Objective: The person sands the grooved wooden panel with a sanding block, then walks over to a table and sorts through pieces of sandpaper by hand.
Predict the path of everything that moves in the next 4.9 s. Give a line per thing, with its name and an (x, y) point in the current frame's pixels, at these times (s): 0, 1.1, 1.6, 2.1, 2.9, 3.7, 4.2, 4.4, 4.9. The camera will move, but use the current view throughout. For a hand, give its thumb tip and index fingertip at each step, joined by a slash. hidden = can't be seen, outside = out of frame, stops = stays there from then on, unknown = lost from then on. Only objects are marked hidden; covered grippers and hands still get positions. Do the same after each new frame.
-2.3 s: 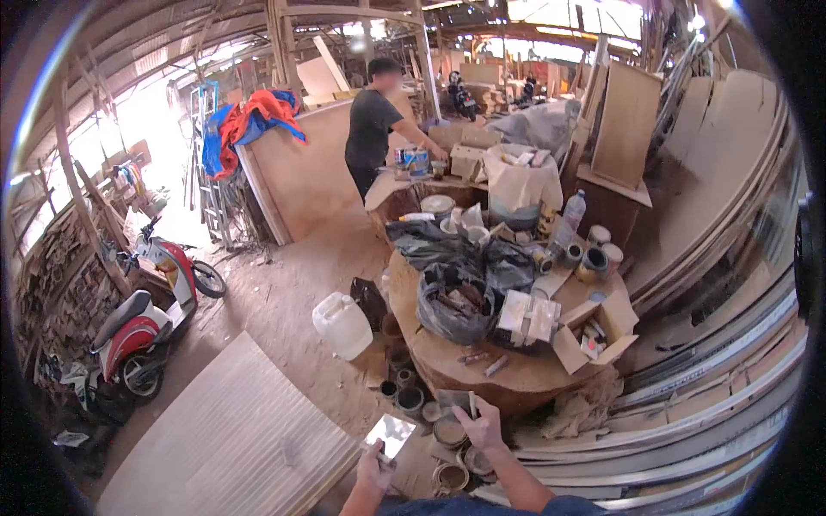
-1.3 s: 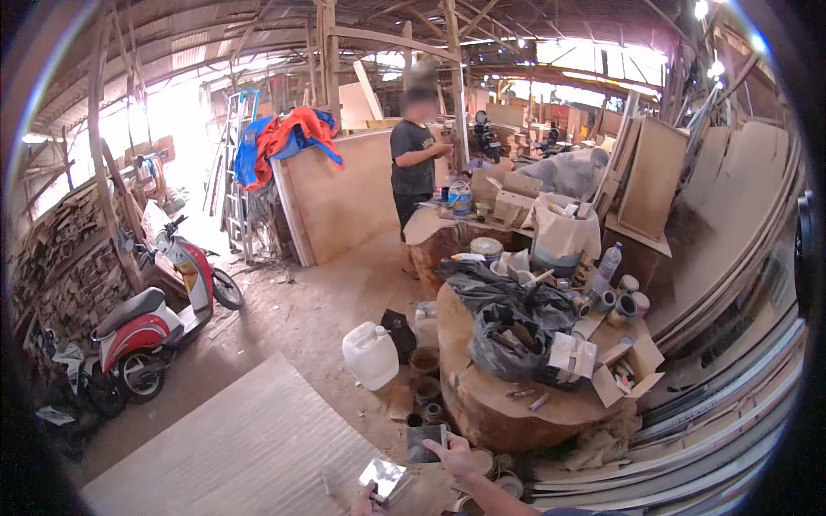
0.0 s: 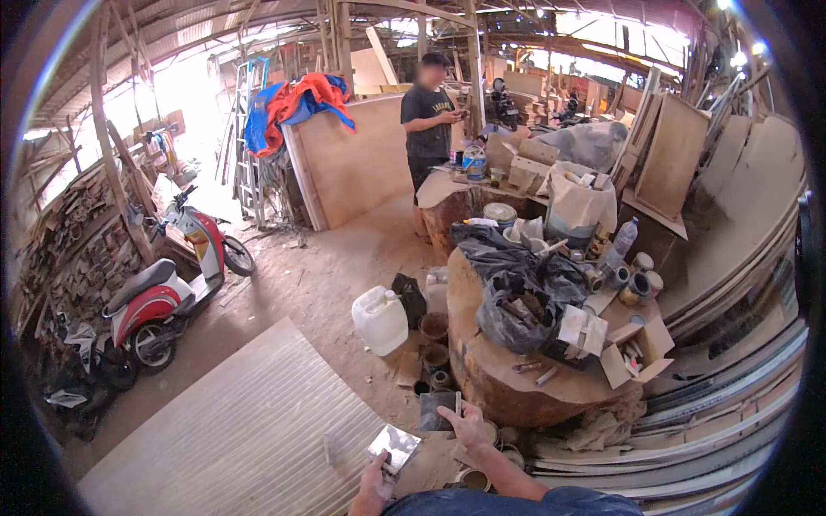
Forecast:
shiny metal scraper plate: (394, 448) (391, 452) (369, 442) (425, 433) (397, 435) (423, 449) (544, 372) (584, 334) (588, 332)
dark gray sandpaper sheet: (439, 412) (430, 415) (398, 446) (442, 441) (414, 443) (501, 449) (562, 437) (593, 414) (592, 338)
small pale sanding block: (332, 449) (332, 449) (332, 449) (324, 448) (270, 431) (280, 432) (280, 432) hidden hidden
left hand: (382, 452)/(385, 452) (379, 456)/(384, 458) (371, 450)/(378, 446) (337, 464)/(324, 458) (305, 438)/(296, 434) (415, 453)/(418, 452) (537, 379)/(537, 375) (576, 343)/(576, 341) (573, 348)/(582, 340)
right hand: (441, 409)/(439, 406) (430, 415)/(430, 412) (401, 444)/(398, 440) (442, 439)/(441, 434) (418, 441)/(418, 437) (501, 450)/(502, 446) (561, 439)/(565, 437) (594, 411)/(597, 411) (597, 344)/(598, 338)

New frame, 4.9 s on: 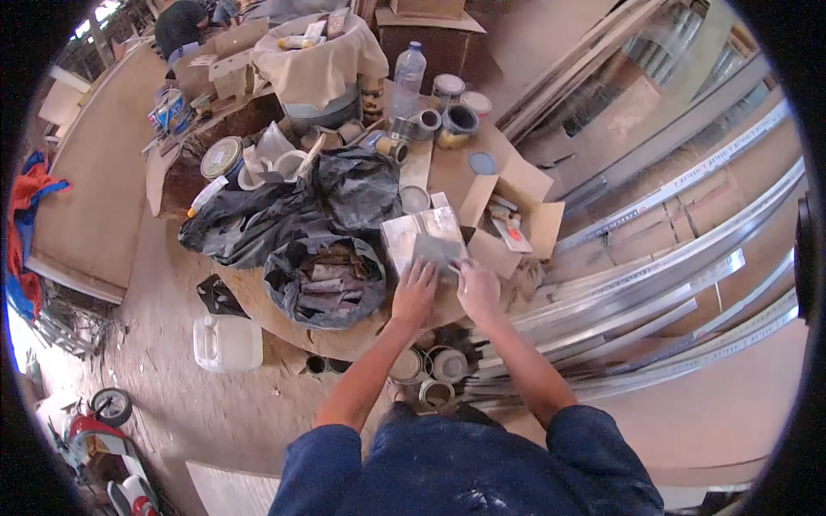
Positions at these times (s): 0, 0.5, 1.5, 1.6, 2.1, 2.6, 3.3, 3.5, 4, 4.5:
shiny metal scraper plate: (436, 252) (433, 233) stops
dark gray sandpaper sheet: (450, 264) (452, 251) (446, 238) (445, 237) (444, 236) (444, 250) hidden hidden hidden hidden
left hand: (432, 287)/(436, 268) (439, 272)/(442, 255) (440, 275)/(442, 254) (440, 273)/(442, 253) (440, 273)/(442, 248) (437, 280)/(441, 264) (437, 282)/(441, 264) (437, 287)/(440, 270) stops
right hand: (464, 271)/(458, 259) (462, 259)/(457, 248) (450, 239)/(451, 237) (448, 237)/(449, 235) (453, 232)/(454, 228) (454, 258)/(446, 247) (429, 238)/(429, 233) (423, 241)/(423, 235) stops

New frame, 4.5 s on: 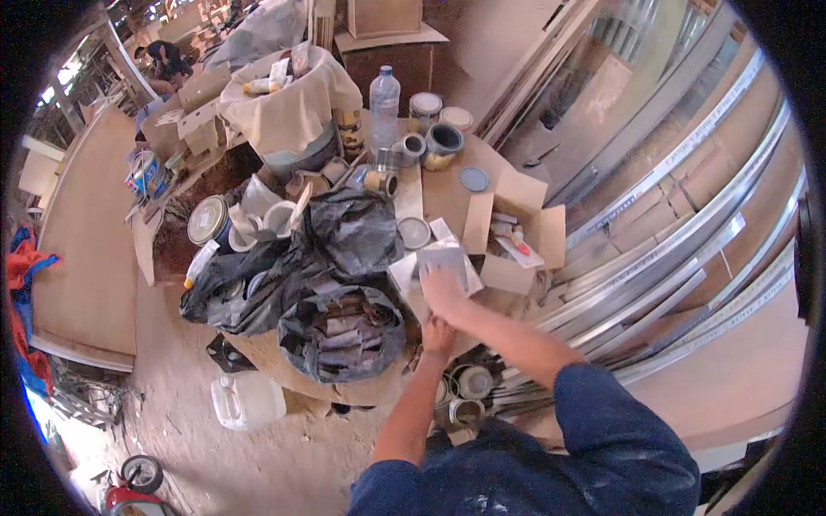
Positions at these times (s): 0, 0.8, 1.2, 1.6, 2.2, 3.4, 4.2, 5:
shiny metal scraper plate: (441, 264) (451, 277) (462, 258) (453, 272) (436, 268) (444, 273) (384, 300) (444, 274)
dark gray sandpaper sheet: hidden (497, 264) (549, 343) (488, 268) hidden hidden (458, 263) hidden
left hand: (456, 319)/(455, 304) (455, 315)/(458, 297) (454, 276)/(451, 276) (452, 318)/(445, 296) (454, 324)/(452, 297) (458, 326)/(453, 297) (372, 312)/(375, 313) (461, 322)/(453, 300)
right hand: (430, 272)/(430, 264) (493, 263)/(497, 262) (540, 345)/(544, 339) (488, 294)/(483, 282) (446, 272)/(448, 268) (466, 275)/(466, 270) (469, 284)/(462, 261) (460, 296)/(447, 283)

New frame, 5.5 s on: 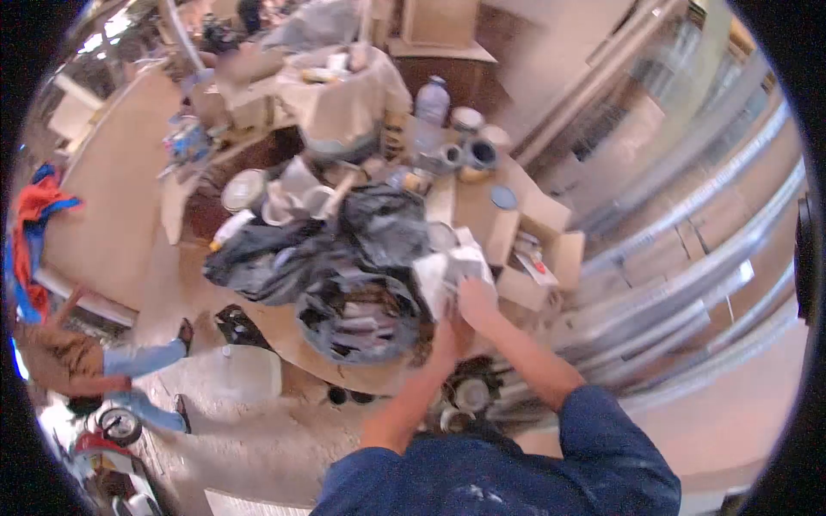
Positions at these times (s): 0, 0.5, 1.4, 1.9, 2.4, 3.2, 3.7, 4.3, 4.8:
shiny metal scraper plate: (463, 273) (462, 271) (464, 269) (463, 276) (462, 271) (456, 268) (463, 271) (472, 275) (532, 317)
dark gray sandpaper sheet: hidden hidden (517, 269) (473, 289) hidden hidden hidden (559, 391) hidden
left hand: (467, 320)/(464, 299) (469, 329)/(466, 298) (464, 285)/(465, 282) (478, 323)/(475, 299) (473, 317)/(475, 296) (474, 317)/(476, 297) (473, 316)/(477, 293) (476, 296)/(440, 277) (517, 322)/(518, 321)
right hand: (465, 287)/(467, 282) (479, 274)/(478, 270) (516, 281)/(522, 268) (473, 294)/(469, 286) (473, 280)/(473, 280) (462, 274)/(464, 273) (477, 281)/(478, 279) (552, 396)/(561, 380) (598, 425)/(603, 408)

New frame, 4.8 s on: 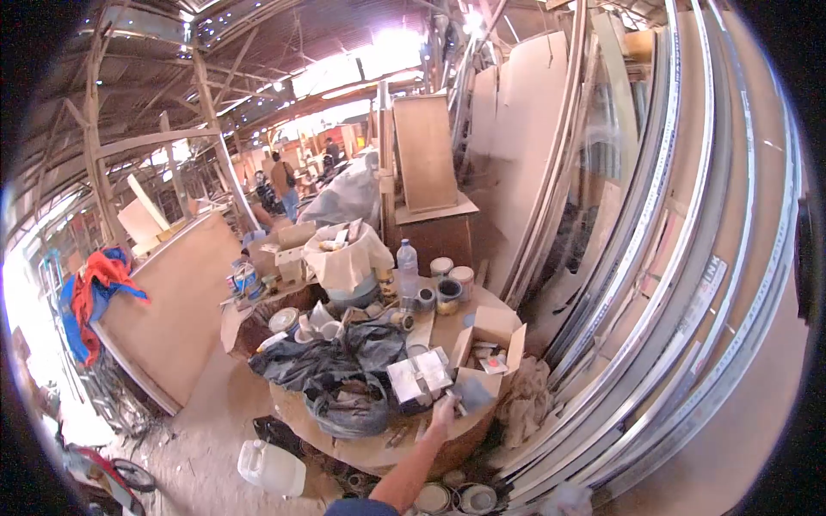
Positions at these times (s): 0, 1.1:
shiny metal scraper plate: (471, 393) outside
left hand: (455, 397)/(459, 398) outside
right hand: (552, 481)/(561, 466) outside

